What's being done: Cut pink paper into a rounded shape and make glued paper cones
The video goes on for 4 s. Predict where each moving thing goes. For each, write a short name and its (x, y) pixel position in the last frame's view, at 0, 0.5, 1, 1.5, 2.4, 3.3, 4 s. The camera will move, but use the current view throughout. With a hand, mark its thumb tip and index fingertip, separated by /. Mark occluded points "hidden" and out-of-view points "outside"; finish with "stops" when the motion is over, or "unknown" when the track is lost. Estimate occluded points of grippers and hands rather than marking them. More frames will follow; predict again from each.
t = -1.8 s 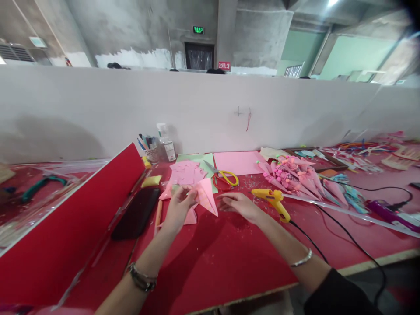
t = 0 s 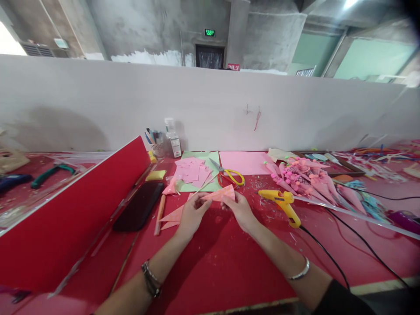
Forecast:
left hand: (213, 200)/(211, 199) (211, 198)/(209, 209) (208, 198)/(208, 201) (207, 197)/(206, 199) (206, 196)/(205, 197) (218, 203)/(217, 210) (215, 201)/(210, 208)

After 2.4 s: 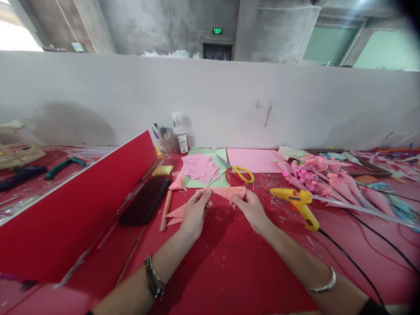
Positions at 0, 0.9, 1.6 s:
left hand: (214, 191)/(212, 192) (227, 199)/(225, 207) (224, 196)/(218, 205)

